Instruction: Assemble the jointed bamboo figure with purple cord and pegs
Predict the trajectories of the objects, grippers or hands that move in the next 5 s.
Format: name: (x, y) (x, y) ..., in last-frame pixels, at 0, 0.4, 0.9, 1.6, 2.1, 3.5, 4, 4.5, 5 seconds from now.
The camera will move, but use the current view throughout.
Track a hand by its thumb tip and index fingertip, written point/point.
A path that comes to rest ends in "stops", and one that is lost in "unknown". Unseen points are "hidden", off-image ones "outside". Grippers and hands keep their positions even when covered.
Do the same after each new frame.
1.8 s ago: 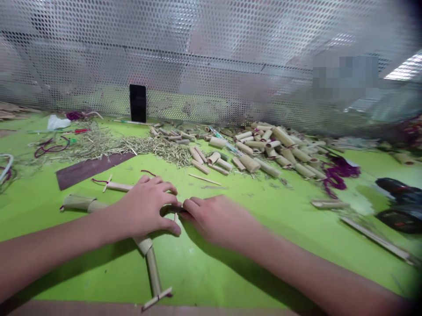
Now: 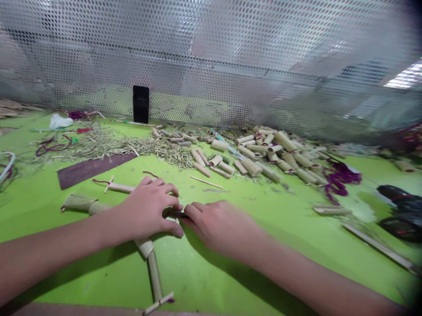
jointed bamboo figure with purple cord: (137, 239) (137, 239) (137, 239) (137, 239) (137, 239) (137, 239) (137, 239) (137, 239) (128, 201)
red and black utility knife: (181, 215) (183, 215) (181, 212) (180, 215) (180, 215) (210, 208) (213, 210) (216, 211) (216, 211)
small bamboo peg: (177, 220) (179, 221) (176, 219) (176, 221) hidden (192, 249) hidden hidden hidden
right hand: (185, 218)/(193, 221) (185, 216)/(192, 221) (184, 216)/(191, 219) (185, 220)/(190, 221) (185, 219)/(191, 221) (203, 206)/(209, 213) (182, 191)/(181, 192) (159, 184)/(156, 186) (163, 164)/(161, 170)

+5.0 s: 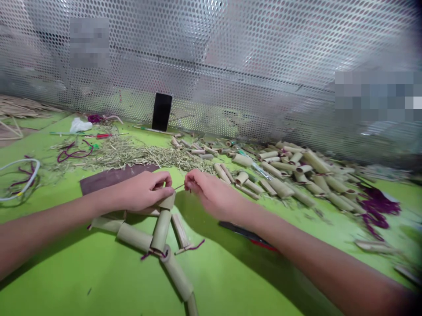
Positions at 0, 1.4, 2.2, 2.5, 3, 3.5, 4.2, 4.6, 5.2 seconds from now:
jointed bamboo figure with purple cord: (161, 231) (154, 255) (163, 249) (164, 248) (158, 248) (163, 238) hidden hidden hidden
red and black utility knife: (252, 237) (252, 237) (252, 237) (252, 237) (282, 232) (304, 229) stops
left hand: (175, 190)/(167, 194) (165, 190)/(173, 194) (179, 193)/(180, 187) (178, 196)/(175, 207) (174, 189)/(174, 195) (182, 171)/(181, 177) (234, 132)/(239, 147) (243, 112)/(253, 129) unknown
right hand: (190, 183)/(187, 188) (179, 178)/(190, 193) (179, 179)/(182, 188) (184, 181)/(186, 189) (278, 235)/(267, 232) (170, 205)/(170, 174) (248, 154)/(224, 132) unknown

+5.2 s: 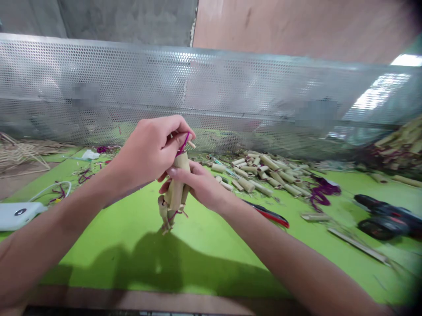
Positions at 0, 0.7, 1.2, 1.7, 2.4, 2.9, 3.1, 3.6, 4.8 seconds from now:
jointed bamboo figure with purple cord: (176, 191) (166, 208) (164, 197) (162, 194) (168, 207) (171, 211) (171, 207) stops
small bamboo peg: (191, 145) (173, 159) (171, 157) (173, 146) (176, 153) (168, 175) (167, 177) hidden (173, 179)
left hand: (181, 137)/(188, 145) (169, 147)/(170, 156) (167, 149)/(171, 156) (166, 139)/(170, 147) (172, 141)/(175, 151) (170, 169)/(166, 177) (171, 174)/(163, 182) (173, 178)/(172, 183) (173, 174)/(175, 180)
right hand: (165, 170)/(164, 172) (174, 172)/(160, 185) (173, 166)/(160, 173) (154, 179)/(167, 161) (163, 181)/(162, 181) (162, 188)/(163, 198) (165, 186)/(166, 196) (172, 186)/(185, 195) (174, 182)/(174, 184)

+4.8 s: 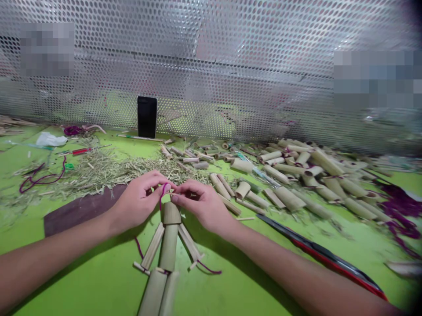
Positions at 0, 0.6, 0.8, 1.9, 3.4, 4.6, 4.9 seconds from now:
jointed bamboo figure with purple cord: (169, 248) (168, 250) (168, 250) (166, 242) (120, 280) outside (105, 304)
small bamboo peg: (171, 190) (166, 196) (164, 200) (163, 203) (103, 245) (105, 239) (99, 244)
left hand: (171, 185)/(174, 193) (164, 180)/(173, 179) (172, 187)/(173, 189) (172, 202)/(164, 199) (96, 241)/(107, 219) (103, 244)/(104, 217) (99, 246)/(102, 219)
right hand: (171, 196)/(172, 198) (171, 199)/(170, 199) (170, 200)/(167, 201) (170, 204)/(169, 209) (118, 222)/(108, 219) (106, 261)/(114, 283) (122, 234)/(107, 238)

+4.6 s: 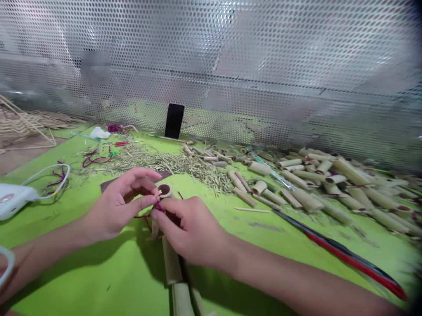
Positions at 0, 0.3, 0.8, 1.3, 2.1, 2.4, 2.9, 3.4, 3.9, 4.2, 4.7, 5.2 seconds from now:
jointed bamboo figure with purple cord: (169, 250) (165, 227) (169, 227) (165, 233) (157, 249) (161, 256) (166, 242) (164, 240) (158, 243) (157, 244) (156, 244) (155, 251)
small bamboo peg: (158, 195) (157, 196) (158, 203) (153, 207) (150, 201) (146, 187) (150, 191) (153, 194) (151, 196) (153, 194) (151, 199) (155, 201)
left hand: (157, 197)/(158, 181) (156, 197)/(158, 180) (153, 202)/(160, 191) (137, 201)/(147, 218) (146, 196)/(145, 189) (148, 190)/(141, 181) (148, 193)/(145, 183) (152, 195)/(143, 182) (150, 195)/(141, 190) (147, 194)/(142, 194) (147, 197)/(145, 195) (142, 200)/(147, 202)
right hand: (156, 212)/(160, 229) (175, 187)/(167, 188) (163, 187)/(168, 177) (156, 202)/(150, 200) (149, 204)/(151, 204) (139, 223)/(139, 230) (154, 194)/(154, 199) (152, 191)/(152, 198) (141, 203)/(144, 204) (138, 202)/(142, 208) (142, 201)/(147, 211) (138, 203)/(148, 213)

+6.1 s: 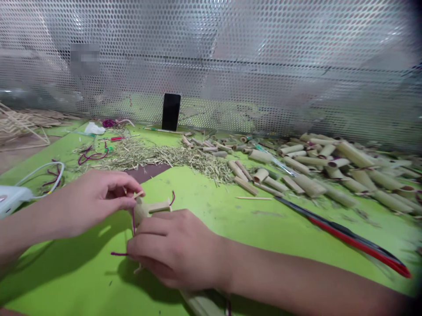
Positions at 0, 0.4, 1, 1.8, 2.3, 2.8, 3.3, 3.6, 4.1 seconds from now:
jointed bamboo figure with purple cord: (145, 217) (143, 218) (166, 236) (163, 243) (155, 246) (156, 258) (136, 223) (135, 224) (148, 213)
small bamboo peg: (139, 195) (133, 197) (140, 198) (143, 198) (142, 195) (134, 192) (126, 202) (120, 203) (137, 201)
left hand: (141, 199)/(139, 198) (137, 201)/(134, 202) (140, 201)/(138, 186) (131, 202)/(132, 204) (137, 196)/(133, 195) (130, 196)/(129, 192) (127, 205)/(129, 202) (127, 205)/(119, 212) (138, 206)/(138, 198)
right hand: (135, 253)/(130, 252) (131, 259)/(127, 261) (140, 197)/(142, 201) (138, 207)/(135, 211) (142, 194)/(142, 199) (132, 226)/(130, 232) (130, 262)/(124, 263) (128, 261)/(128, 261) (127, 255)/(124, 260)

